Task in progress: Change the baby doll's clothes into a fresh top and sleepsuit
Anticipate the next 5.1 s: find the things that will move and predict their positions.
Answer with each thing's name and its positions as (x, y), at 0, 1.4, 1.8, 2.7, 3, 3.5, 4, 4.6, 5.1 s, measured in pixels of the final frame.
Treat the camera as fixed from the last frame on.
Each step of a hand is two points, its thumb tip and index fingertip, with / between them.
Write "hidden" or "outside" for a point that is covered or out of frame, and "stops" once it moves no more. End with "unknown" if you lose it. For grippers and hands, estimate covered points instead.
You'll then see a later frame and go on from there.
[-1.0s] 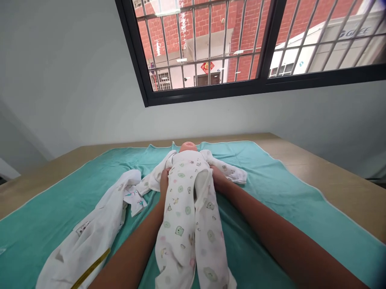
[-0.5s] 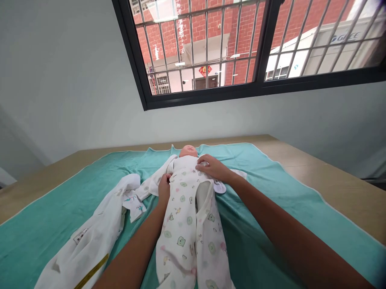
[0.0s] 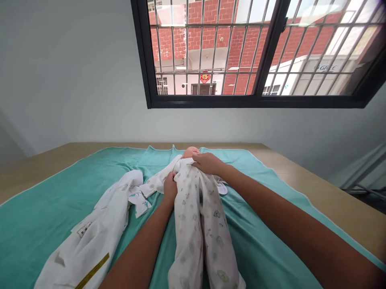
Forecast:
white printed baby pants: (200, 221) (200, 218) (199, 213) (212, 224) (215, 228) (214, 223) (214, 224) (208, 243) (201, 214)
left hand: (179, 179)/(178, 180) (176, 176)/(177, 176) (169, 173)/(170, 174) (201, 282)/(195, 250) (202, 277)/(202, 271) outside outside/(225, 287) (203, 184)/(201, 175) (187, 165)/(185, 168)

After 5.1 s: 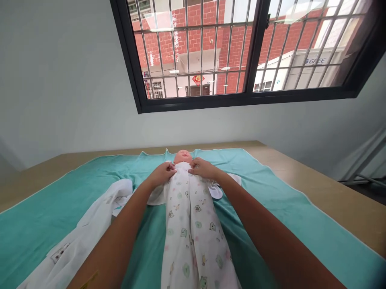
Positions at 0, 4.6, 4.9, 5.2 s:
white printed baby pants: (192, 223) (198, 224) (205, 237) (205, 237)
white printed long-sleeved baby top: (208, 181) (208, 181) (205, 174) (207, 177)
left hand: (176, 170)/(175, 173) (173, 196)/(174, 195) (164, 204)/(161, 210) (161, 201)/(159, 212)
right hand: (190, 171)/(194, 171) (202, 197)/(197, 195) (215, 195)/(216, 203) (222, 196)/(223, 202)

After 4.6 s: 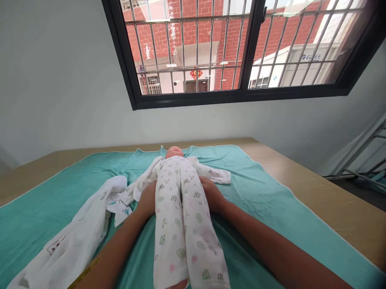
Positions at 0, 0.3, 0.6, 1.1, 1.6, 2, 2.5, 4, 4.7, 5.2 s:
white printed baby pants: (183, 217) (187, 237) stops
white printed long-sleeved baby top: (194, 166) (196, 170) (197, 173) (195, 171) (196, 168) (195, 167) (190, 172) (190, 176) (181, 167) (177, 170)
left hand: (166, 191)/(167, 190) (156, 199)/(153, 204) (153, 196)/(151, 206) (150, 183)/(146, 184) (160, 183)/(160, 180) (156, 181)/(156, 181) (190, 188)/(190, 192) (188, 161)/(186, 158) (166, 164)/(165, 166) (174, 163)/(169, 166)
right hand: (193, 192)/(188, 190) (205, 190)/(206, 197) (212, 191)/(212, 197) (196, 181)/(197, 187) (191, 185)/(194, 177) (193, 183)/(195, 175) (193, 187)/(192, 178) (173, 198)/(167, 197) (183, 180)/(177, 179) (185, 180)/(181, 171)

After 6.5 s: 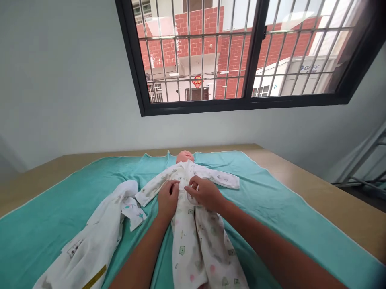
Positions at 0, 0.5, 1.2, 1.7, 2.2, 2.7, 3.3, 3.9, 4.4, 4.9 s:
white printed long-sleeved baby top: (185, 178) (184, 177) (196, 175) (195, 178) (194, 178) (193, 177) (193, 177) stops
left hand: (177, 185)/(180, 184) (179, 187)/(182, 186) (197, 180)/(198, 180) (194, 178)/(192, 182) (194, 182)/(194, 183) (193, 180)/(193, 179) (194, 179)/(193, 179) (189, 182)/(189, 179) (189, 182)/(194, 177) (186, 165)/(186, 172)

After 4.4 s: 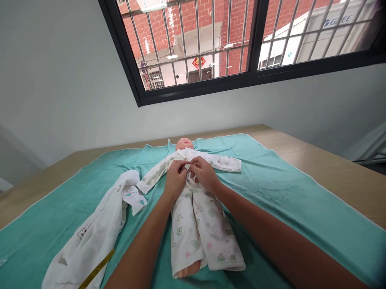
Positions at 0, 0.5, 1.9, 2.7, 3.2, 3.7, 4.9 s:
left hand: (185, 168)/(190, 163) (183, 152)/(184, 158) (190, 154)/(191, 154) (187, 153)/(189, 151) (184, 153)/(183, 151) (184, 150)/(181, 150) (188, 153)/(187, 154)
right hand: (191, 167)/(190, 164) (191, 171)/(189, 172) (191, 153)/(193, 155) (191, 150)/(193, 155) (187, 152)/(188, 157) (189, 153)/(190, 157) (191, 152)/(190, 153)

